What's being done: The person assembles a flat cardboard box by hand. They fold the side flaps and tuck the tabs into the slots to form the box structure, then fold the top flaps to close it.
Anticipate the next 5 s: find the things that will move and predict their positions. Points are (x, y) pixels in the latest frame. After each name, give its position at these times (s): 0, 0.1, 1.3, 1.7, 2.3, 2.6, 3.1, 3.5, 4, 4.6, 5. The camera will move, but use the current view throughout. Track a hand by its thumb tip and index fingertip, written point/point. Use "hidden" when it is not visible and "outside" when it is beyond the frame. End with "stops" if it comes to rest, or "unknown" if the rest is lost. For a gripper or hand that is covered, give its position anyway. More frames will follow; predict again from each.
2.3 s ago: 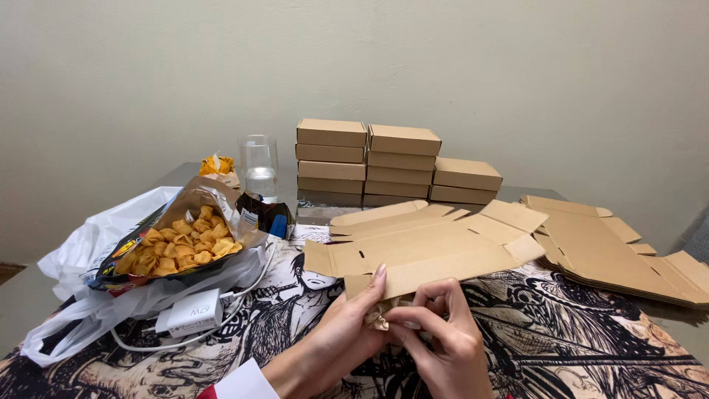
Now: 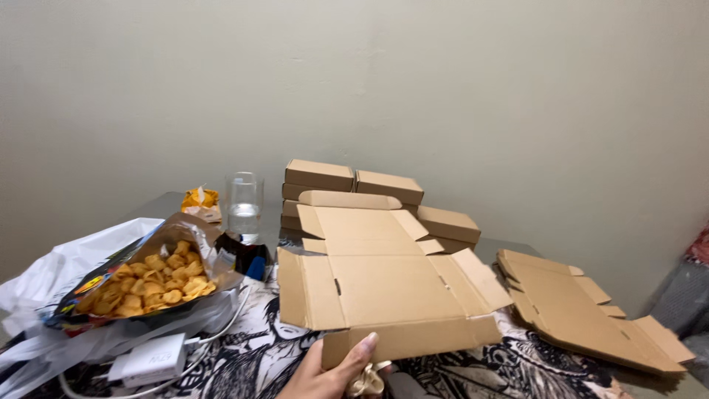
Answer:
flat cardboard box blank: (382, 269) (382, 271) (366, 242) (390, 238) (398, 234) (393, 235) (400, 226) (393, 245) (382, 265) (400, 253) (407, 254)
crumpled brown paper: (367, 380) (365, 381) (349, 373) (315, 368) (310, 375) (304, 366) (298, 366) (300, 370) (294, 381) (296, 369) (300, 376)
left hand: (374, 334)/(357, 341) (371, 333)/(355, 338) (345, 332)/(334, 324) (351, 333)/(341, 343) (348, 330)/(337, 343) (342, 330)/(329, 336) (341, 327)/(331, 330) (343, 331)/(317, 345) (337, 331)/(338, 314) (335, 323)/(327, 325) (340, 328)/(310, 316)

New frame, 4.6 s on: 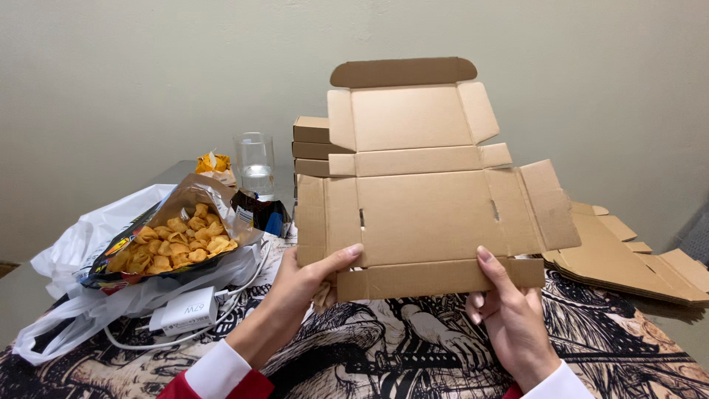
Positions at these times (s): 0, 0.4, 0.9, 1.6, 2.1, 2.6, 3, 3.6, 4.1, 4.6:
flat cardboard box blank: (421, 183) (429, 184) (447, 195) (440, 178) (412, 217) (384, 215) (361, 199) (366, 203) (354, 201) (347, 203)
crumpled brown paper: (325, 297) (329, 305) (333, 312) (334, 325) (314, 312) hidden hidden hidden hidden hidden
left hand: (360, 252)/(351, 257) (364, 258)/(334, 252) (367, 269)/(360, 290) (379, 288)/(368, 298) (330, 240)/(351, 278) (372, 276)/(364, 255) (357, 277)/(363, 254) (377, 274)/(364, 281) (375, 272)/(333, 319) (368, 267)/(327, 314)
right hand: (480, 256)/(491, 270) (468, 260)/(471, 272) (486, 269)/(498, 282) (475, 269)/(492, 275) (478, 272)/(486, 269) (477, 270)/(465, 260) (450, 281)/(439, 278) (464, 273)/(456, 272) (459, 277)/(451, 277) (470, 270)/(462, 291)

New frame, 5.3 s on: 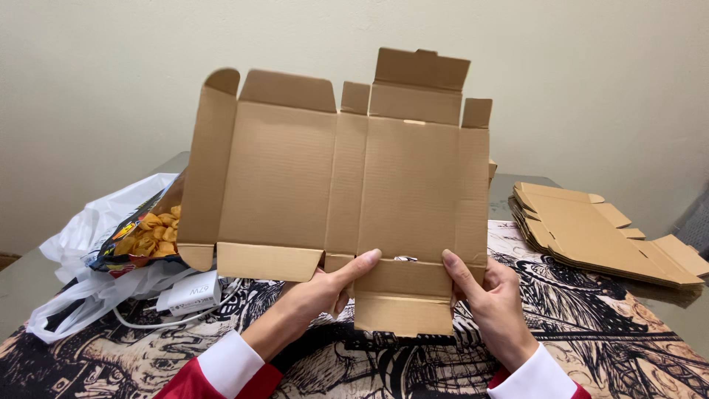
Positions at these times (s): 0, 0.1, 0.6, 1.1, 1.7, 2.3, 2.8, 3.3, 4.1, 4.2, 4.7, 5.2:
flat cardboard box blank: (354, 186) (349, 194) (357, 194) (367, 190) (394, 177) (386, 181) (378, 174) (430, 168) (421, 157) (421, 159) (421, 184) (435, 166)
crumpled brown paper: hidden hidden hidden hidden (346, 293) (351, 291) (353, 284) (349, 286) (345, 280) (345, 280) (342, 274) (345, 282)
left hand: (380, 255)/(335, 298) (383, 259)/(348, 295) (385, 264)/(368, 286) (395, 263)/(360, 301) (375, 236)/(357, 276) (380, 245)/(348, 281) (379, 239)/(347, 288) (377, 239)/(361, 268) (369, 232)/(359, 253) (369, 232)/(363, 250) (353, 231)/(348, 251) (365, 235)/(360, 248)
right hand: (449, 260)/(445, 268) (448, 259)/(443, 263) (439, 272)/(434, 262) (450, 270)/(448, 262) (468, 259)/(483, 251) (465, 260)/(470, 244) (453, 263)/(450, 261) (515, 246)/(515, 245) (503, 243)/(500, 244) (505, 242)/(502, 244) (517, 244)/(521, 246) (494, 245)/(496, 251)

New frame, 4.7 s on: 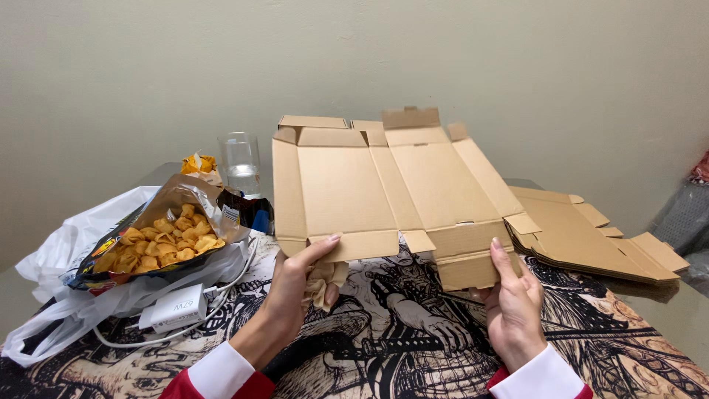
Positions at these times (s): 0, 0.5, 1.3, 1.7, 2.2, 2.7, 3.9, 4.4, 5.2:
flat cardboard box blank: (401, 191) (414, 173) (427, 172) (425, 180) (425, 174) (454, 190) (469, 198) (439, 190) (426, 192)
crumpled brown paper: (325, 283) (328, 290) (332, 299) (334, 308) (333, 303) (338, 314) (326, 315) (334, 332) (326, 304)
left hand: (335, 239)/(331, 259) (347, 243)/(343, 255) (365, 262)/(346, 285) (370, 275)/(354, 290) (367, 269)/(345, 287) (379, 282)/(362, 297) (375, 272)/(360, 297) (393, 307)/(382, 292) (369, 264)/(344, 282)
right hand: (496, 246)/(501, 248) (474, 248)/(476, 254) (484, 245)/(497, 265) (481, 249)/(500, 249) (471, 245)/(465, 258) (466, 241)/(459, 260) (439, 266)/(444, 270) (423, 275)/(426, 287) (451, 259)/(449, 258)

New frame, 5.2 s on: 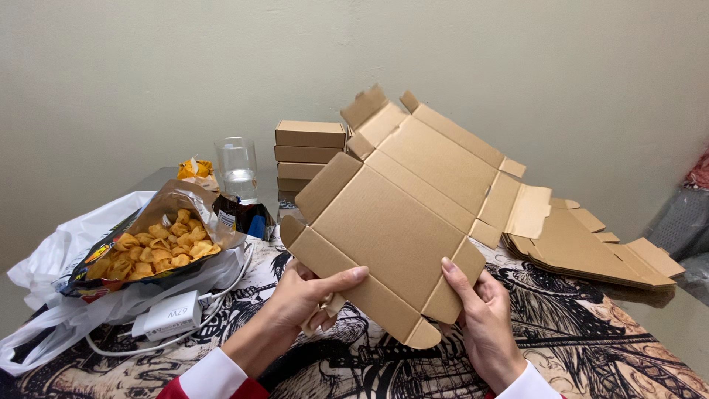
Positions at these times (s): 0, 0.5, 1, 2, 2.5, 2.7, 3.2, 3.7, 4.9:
flat cardboard box blank: (423, 199) (405, 165) (413, 169) (395, 160) (391, 170) (395, 161) (401, 161) (399, 177) (381, 193)
crumpled brown paper: (322, 313) (325, 318) (315, 307) (326, 311) (327, 309) (329, 316) (322, 307) (322, 312) (331, 327)
left hand: (365, 272)/(341, 291) (371, 280)/(341, 299) (353, 253)/(326, 277) (361, 268)/(358, 277) (356, 266)/(357, 261) (362, 271)/(362, 271) (352, 261)/(352, 268) (358, 267)/(356, 276) (380, 293)/(371, 306)
right hand: (448, 267)/(446, 265) (444, 269)/(440, 270) (454, 265)/(447, 258) (469, 258)/(463, 272) (470, 257)/(467, 257) (473, 260)/(469, 262) (465, 260)/(467, 262) (446, 268)/(447, 262) (459, 264)/(467, 258)

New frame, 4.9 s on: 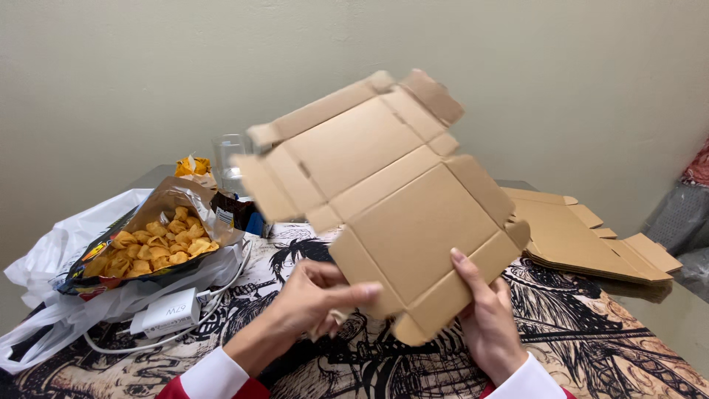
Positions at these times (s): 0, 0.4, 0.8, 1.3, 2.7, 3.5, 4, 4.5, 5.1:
flat cardboard box blank: (379, 188) (376, 183) (357, 190) (330, 190) (323, 206) (421, 203) (419, 200) (419, 209) (422, 214)
crumpled brown paper: (329, 323) (328, 323) (321, 312) hidden hidden (309, 284) (308, 301) (309, 301) (315, 308)
left hand: (378, 289)/(369, 302) (380, 288)/(376, 294) (361, 263)/(353, 266) (364, 264)/(357, 269) (330, 298)/(373, 302) (319, 228)/(337, 254) (336, 242)/(329, 260) (341, 252)/(330, 272) (357, 279)/(348, 281)
right hand: (457, 259)/(465, 253) (425, 277)/(433, 268) (422, 281)/(422, 265) (424, 274)/(423, 291) (431, 270)/(438, 286) (522, 262)/(514, 282) (511, 252)/(502, 275) (494, 252)/(507, 279) (471, 251)/(483, 273)

